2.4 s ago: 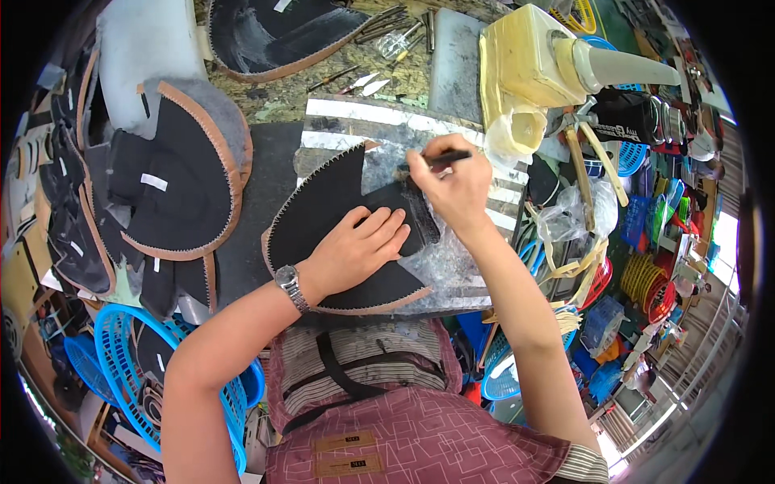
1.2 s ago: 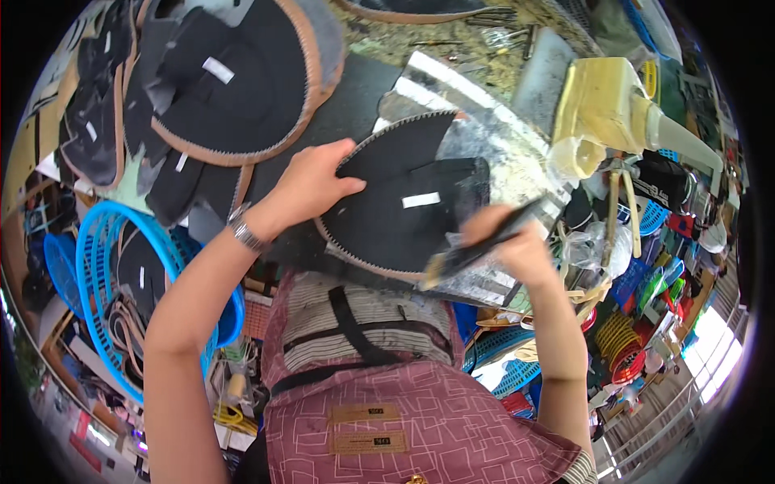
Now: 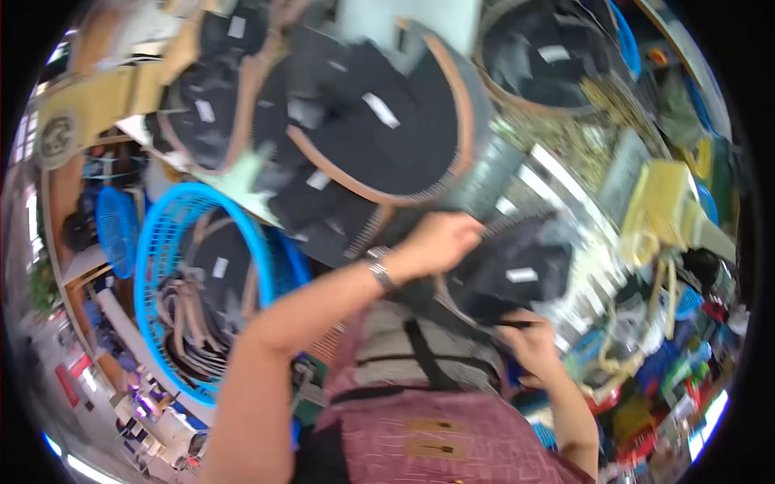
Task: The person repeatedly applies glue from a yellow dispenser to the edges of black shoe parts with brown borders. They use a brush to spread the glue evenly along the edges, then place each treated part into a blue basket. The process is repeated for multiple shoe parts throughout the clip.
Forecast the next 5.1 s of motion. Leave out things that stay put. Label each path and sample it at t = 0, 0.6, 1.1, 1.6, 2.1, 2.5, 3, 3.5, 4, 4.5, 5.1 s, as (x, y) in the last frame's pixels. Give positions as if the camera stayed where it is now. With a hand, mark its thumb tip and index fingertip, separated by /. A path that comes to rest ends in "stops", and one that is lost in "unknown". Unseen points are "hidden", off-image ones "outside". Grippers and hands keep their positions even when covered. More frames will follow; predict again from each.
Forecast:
black-handled glue brush: (509, 323) (601, 280) (606, 299) (639, 300) (642, 280) (601, 253) (576, 315) (551, 321) (660, 263) (536, 320) (468, 320)
black shoe upper with brown border: (503, 269) (202, 140) (202, 133) stops
black shoe upper with brown border: (385, 119) (385, 119) (385, 119) (412, 300) (492, 251) (482, 243) (482, 245) (482, 242) (493, 264) stops
left hand: (473, 238)/(474, 232) (198, 159)/(179, 152) (357, 87)/(344, 75) (391, 271)/(399, 247) (546, 289)/(563, 286) (516, 305)/(542, 288) (516, 305)/(537, 286) (513, 308)/(529, 286) (470, 261)/(484, 207) (477, 260)/(477, 218) (461, 232)/(465, 242)
right hand: (505, 328)/(507, 315) (617, 285)/(613, 283) (619, 306)/(614, 303) (642, 305)/(642, 298) (653, 277)/(646, 275) (590, 259)/(595, 249) (561, 319)/(575, 317) (549, 315)/(560, 318) (664, 260)/(660, 257) (524, 328)/(537, 315) (484, 317)/(480, 304)

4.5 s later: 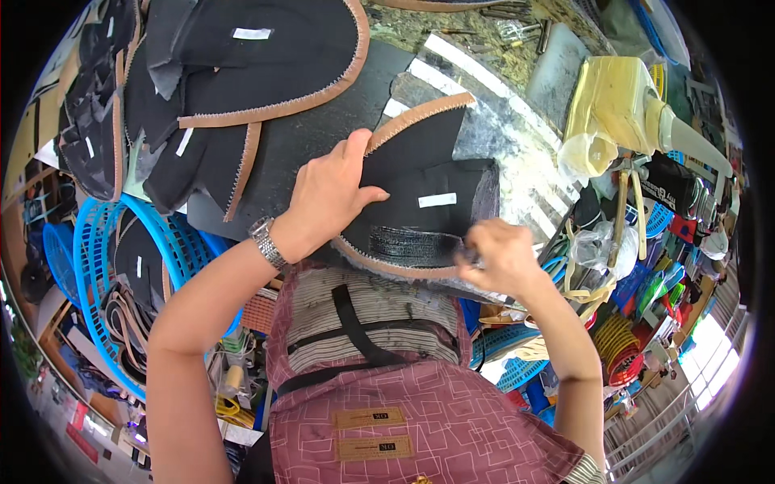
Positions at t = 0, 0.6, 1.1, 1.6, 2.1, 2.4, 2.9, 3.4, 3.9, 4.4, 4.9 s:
black-handled glue brush: (470, 252) (376, 265) (477, 172) (575, 161) (578, 197) (571, 190) (612, 213) (590, 203) (513, 159) (523, 251) (624, 186)
black shoe upper with brown border: (412, 194) (409, 197) (408, 205) (427, 223) (102, 156) stops
black shoe upper with brown border: (264, 42) (264, 42) (264, 42) (264, 42) (264, 42) (260, 35) (243, 392) (383, 185) (384, 185) (387, 178) (407, 201)
left hand: (377, 191)/(365, 141) (350, 162)/(358, 172) (361, 171)/(367, 173) (366, 203)/(376, 194) (85, 190)/(74, 193) (208, 38)/(181, 38) (104, 329)/(85, 270) (441, 234)/(472, 210) (427, 242)/(457, 214) (426, 240)/(445, 216) (356, 203)/(349, 137)
right hand: (456, 264)/(469, 246) (398, 259)/(386, 243) (461, 176)/(459, 167) (580, 170)/(568, 180) (593, 201)/(586, 201) (588, 197)/(580, 196) (615, 217)/(614, 210) (592, 197)/(584, 194) (500, 171)/(512, 160) (501, 245)/(517, 245) (620, 187)/(621, 183)

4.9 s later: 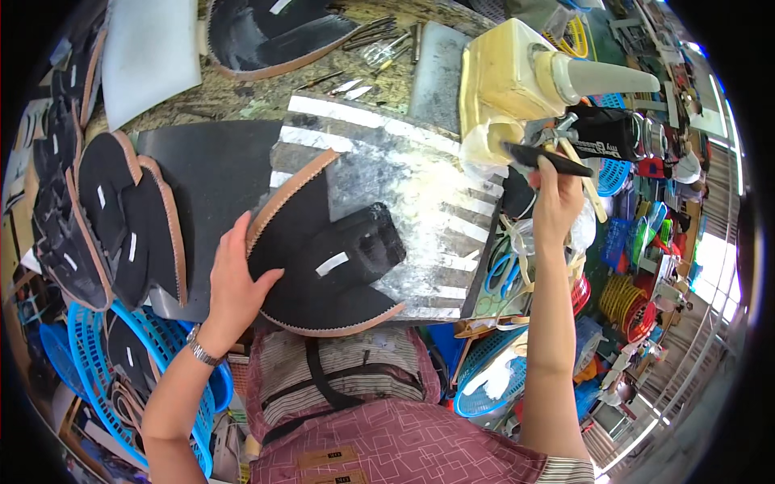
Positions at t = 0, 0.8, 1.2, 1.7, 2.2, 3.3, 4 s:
black-handled glue brush: (542, 159) (403, 271) (286, 327) (426, 274) (460, 244) (539, 183) (435, 165)
black shoe upper with brown border: (321, 254) (324, 255) (319, 255) (315, 279) (128, 51) stops
black shoe upper with brown border: (105, 194) (105, 194) (105, 194) (105, 194) (105, 194) (248, 339) (314, 220)
left hand: (275, 269)/(248, 215) (270, 245)/(264, 235) (257, 241)/(269, 246) (219, 270)/(220, 260) (111, 247)/(102, 212) (293, 297)/(335, 243) (376, 260)/(392, 233)
right hand: (537, 162)/(538, 158) (391, 271)/(399, 263) (310, 316)/(294, 308) (420, 280)/(423, 278) (478, 232)/(471, 236) (543, 179)/(538, 177) (427, 170)/(433, 156)

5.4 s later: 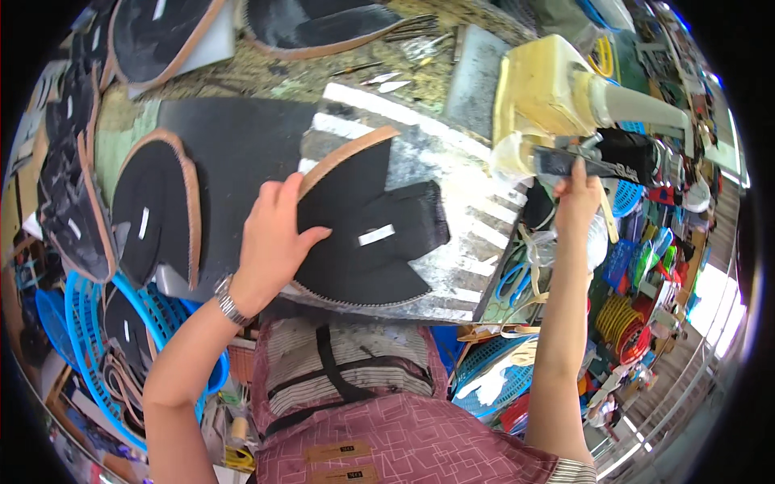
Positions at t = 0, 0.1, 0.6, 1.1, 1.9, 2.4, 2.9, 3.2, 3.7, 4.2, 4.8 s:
black-handled glue brush: (569, 163) (538, 175) (452, 274) (328, 297) (478, 255) (514, 226) (561, 162) (470, 211) (449, 221) (446, 230) (568, 158)
black shoe upper with brown border: (357, 227) (357, 231) (363, 229) (360, 226) (133, 82) stops
black shoe upper with brown border: (154, 212) (154, 212) (154, 212) (154, 212) (154, 212) (78, 247) (347, 261) (327, 244) (327, 242) (331, 242) (350, 254)
left hand: (319, 232)/(300, 176) (322, 232)/(303, 179) (321, 220)/(307, 187) (301, 203)/(308, 210) (84, 161)/(89, 153) (70, 311)/(50, 291) (402, 237)/(402, 231) (389, 272)/(404, 240) (393, 271)/(408, 241) (386, 271)/(387, 257) (305, 262)/(281, 221)
right hand: (571, 158)/(563, 163) (550, 171)/(536, 180) (437, 272)/(448, 261) (359, 288)/(339, 283) (496, 247)/(493, 251) (533, 225)/(526, 215) (568, 161)/(564, 164) (463, 213)/(464, 201) (434, 228)/(450, 219) (429, 240)/(449, 234) (578, 151)/(572, 156)

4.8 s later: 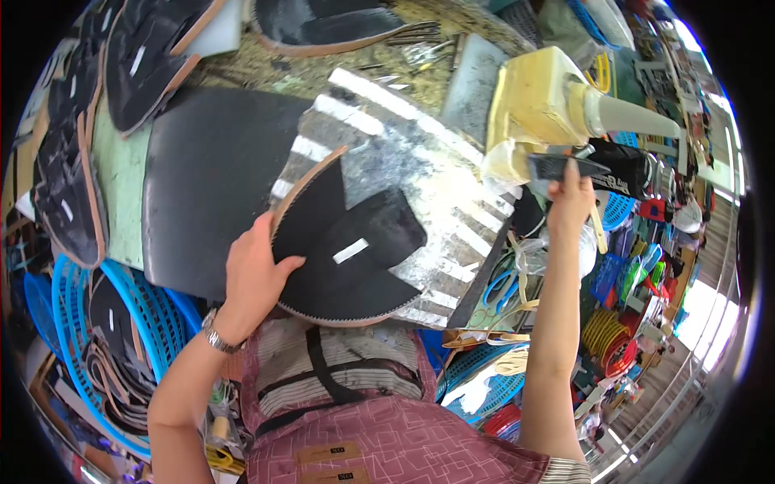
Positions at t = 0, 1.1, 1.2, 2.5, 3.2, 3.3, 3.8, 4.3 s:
black-handled glue brush: (559, 167) (328, 302) (335, 282) (476, 182) (538, 171) (556, 180) (449, 183) (429, 232)
black shoe upper with brown border: (339, 252) (341, 251) (341, 247) (124, 111) stops
black shoe upper with brown border: hidden (104, 324) (104, 324) (95, 337) (315, 215) (328, 212) (319, 216) (313, 213)
left hand: (293, 257)/(273, 214) (282, 224)/(291, 229) (283, 223)/(291, 228) (101, 342)/(95, 345) (410, 237)/(410, 231) (412, 236)/(424, 223) (369, 268)/(390, 242) (368, 269)/(375, 244)
right hand: (569, 161)/(564, 165) (343, 320)/(328, 312) (340, 304)/(326, 294) (489, 176)/(483, 176) (543, 174)/(540, 174) (559, 180)/(553, 181) (437, 185)/(454, 176) (420, 238)/(438, 234)

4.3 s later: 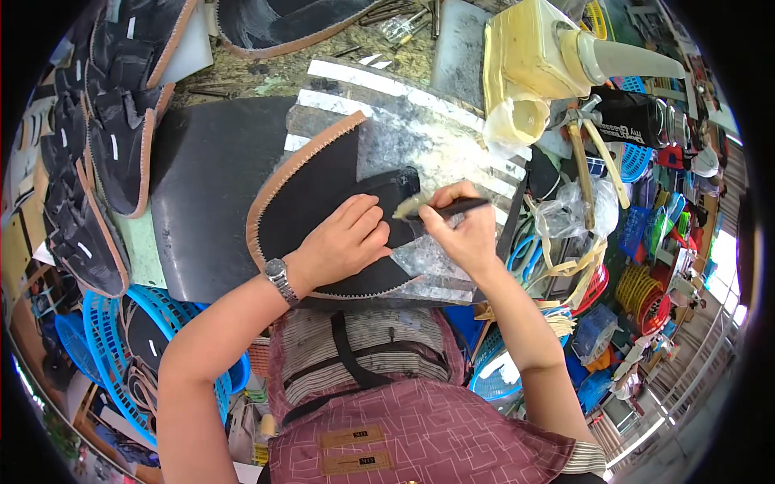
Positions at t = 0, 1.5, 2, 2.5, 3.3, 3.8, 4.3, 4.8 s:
black-handled glue brush: (438, 208) (386, 181) (329, 223) (446, 215) (455, 172) (506, 192) (545, 126) (467, 135)
black shoe upper with brown border: (317, 208) (321, 236) (322, 233) (151, 218) (117, 219) stops
black shoe upper with brown border: hidden (148, 348) (148, 348) (148, 348) (148, 348) (121, 336) (330, 286) (341, 218)
left hand: (383, 254)/(385, 229) (271, 202)/(280, 198) (276, 199)/(287, 204) (120, 268)/(122, 255) (147, 373)/(143, 375) (112, 346)/(103, 340) (367, 236)/(369, 229) (411, 245)/(421, 210)
right hand: (429, 216)/(448, 209) (389, 189)/(391, 186) (332, 252)/(314, 243) (449, 205)/(448, 202) (469, 163)/(464, 165) (516, 182)/(518, 198) (552, 125)/(552, 124) (439, 147)/(456, 138)

